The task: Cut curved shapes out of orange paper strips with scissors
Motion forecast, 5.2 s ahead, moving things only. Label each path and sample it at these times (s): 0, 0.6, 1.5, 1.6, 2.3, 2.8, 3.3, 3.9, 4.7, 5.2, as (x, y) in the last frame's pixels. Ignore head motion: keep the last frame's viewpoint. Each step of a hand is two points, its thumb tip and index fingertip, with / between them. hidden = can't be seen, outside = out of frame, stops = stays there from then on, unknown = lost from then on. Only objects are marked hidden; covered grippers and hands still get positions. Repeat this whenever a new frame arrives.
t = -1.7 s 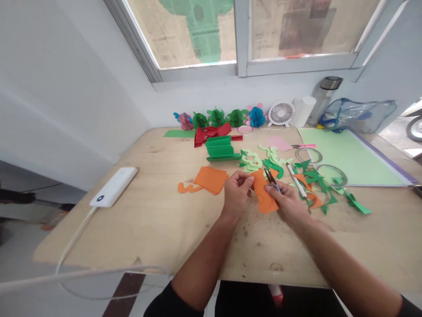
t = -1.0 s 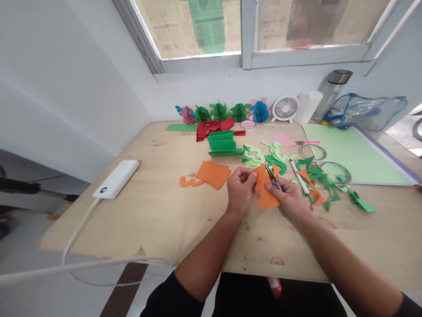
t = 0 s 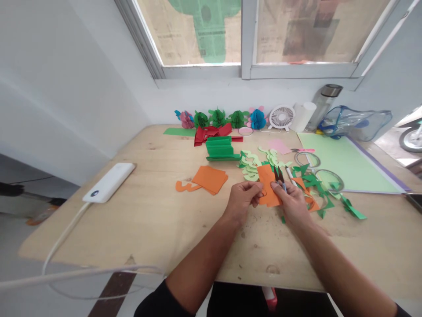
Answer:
right hand: (271, 183)/(274, 192) (269, 183)/(274, 189) (267, 186)/(271, 189) (269, 184)/(272, 189) (272, 182)/(284, 192) stops

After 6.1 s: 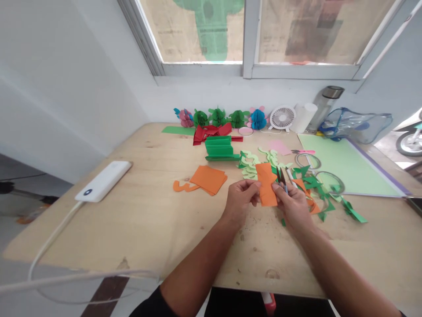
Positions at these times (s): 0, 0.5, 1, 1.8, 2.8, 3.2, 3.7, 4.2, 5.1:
orange paper strip: (267, 185) (267, 184) (267, 183) (266, 185) (274, 195) (275, 196) (273, 196) (273, 194) (277, 202)
small thread-snip scissors: (282, 181) (281, 181) (281, 181) (281, 182) (290, 181) (292, 180) (288, 181) (289, 182) (295, 179)
left hand: (262, 183)/(261, 188) (262, 183)/(261, 187) (262, 183)/(260, 188) (260, 184)/(258, 189) (271, 192)/(267, 200) (273, 194)/(268, 201) (272, 192)/(267, 199) (269, 191)/(266, 197) (274, 199)/(270, 205)
right hand: (272, 184)/(278, 195) (271, 183)/(280, 197) (270, 184)/(275, 194) (270, 184)/(280, 198) (276, 183)/(284, 192) (276, 182)/(289, 195) (273, 184)/(289, 196) (273, 185)/(285, 193) (277, 183)/(284, 191)

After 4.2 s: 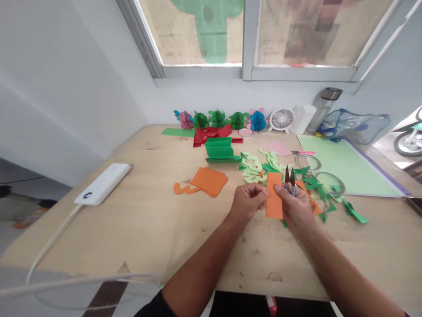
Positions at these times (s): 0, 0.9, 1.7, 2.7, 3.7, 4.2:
orange paper strip: (274, 195) (279, 203) (279, 206) (279, 205) (279, 206) (277, 201)
small thread-snip scissors: (290, 183) (296, 180) stops
left hand: (270, 193)/(267, 198) (276, 201)/(271, 207) (276, 202)/(272, 209) (279, 201)/(274, 207) (277, 202)/(274, 208) (275, 200)/(271, 206)
right hand: (274, 186)/(286, 195) (279, 185)/(285, 193) (279, 184)/(283, 189) (282, 182)/(283, 189) stops

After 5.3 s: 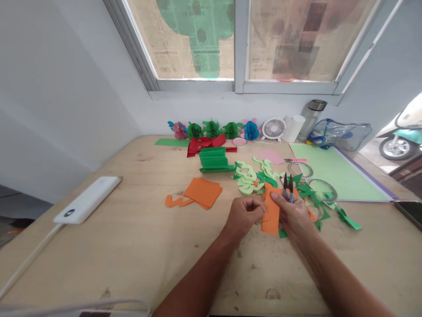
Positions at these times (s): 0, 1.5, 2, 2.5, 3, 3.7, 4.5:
left hand: (268, 207)/(266, 213) (267, 207)/(268, 190) (269, 206)/(267, 191) (270, 208)/(268, 201) (266, 205)/(268, 210) (265, 206)/(266, 213) (265, 207)/(265, 215)

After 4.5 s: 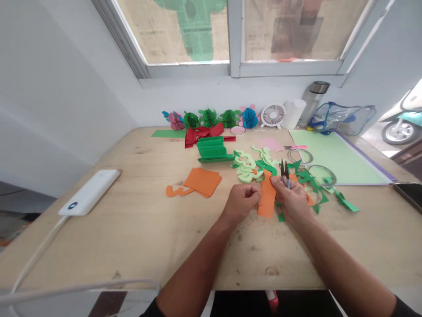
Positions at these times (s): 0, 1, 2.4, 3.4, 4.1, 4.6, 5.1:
orange paper strip: (268, 195) (268, 195) (266, 191) (262, 186) (258, 183) stops
left hand: (263, 194)/(263, 201) (265, 194)/(265, 199) (261, 189)/(262, 194) (258, 186)/(258, 191) (254, 183)/(253, 188) stops
right hand: (272, 177)/(284, 191) (271, 177)/(284, 191) (265, 183)/(276, 189) (265, 182)/(272, 189) (262, 184)/(278, 193) stops

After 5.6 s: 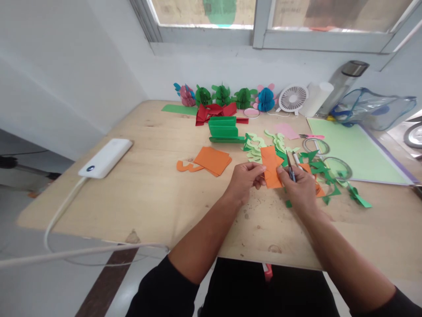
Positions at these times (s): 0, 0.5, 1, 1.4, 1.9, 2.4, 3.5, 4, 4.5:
orange paper strip: (272, 167) (269, 165) (266, 162) (267, 161) (269, 161) (270, 161) (263, 157) (256, 143) (262, 146)
small thread-snip scissors: (291, 169) (288, 172) (288, 169) (288, 168) (289, 167) (289, 168) (293, 166) (281, 172) (279, 171)
left hand: (268, 168)/(265, 173) (269, 165)/(263, 171) (266, 163)/(260, 167) (267, 163)/(263, 168) (275, 173)/(268, 178) (275, 175)/(269, 180) (271, 171)/(265, 175) (272, 152)/(264, 159) (280, 152)/(271, 163)
right hand: (279, 170)/(284, 181) (277, 170)/(282, 183) (270, 173)/(279, 179) (271, 173)/(281, 179) (271, 172)/(285, 180) (271, 173)/(283, 180) (279, 166)/(281, 176) (284, 165)/(273, 178) (283, 165)/(278, 185)

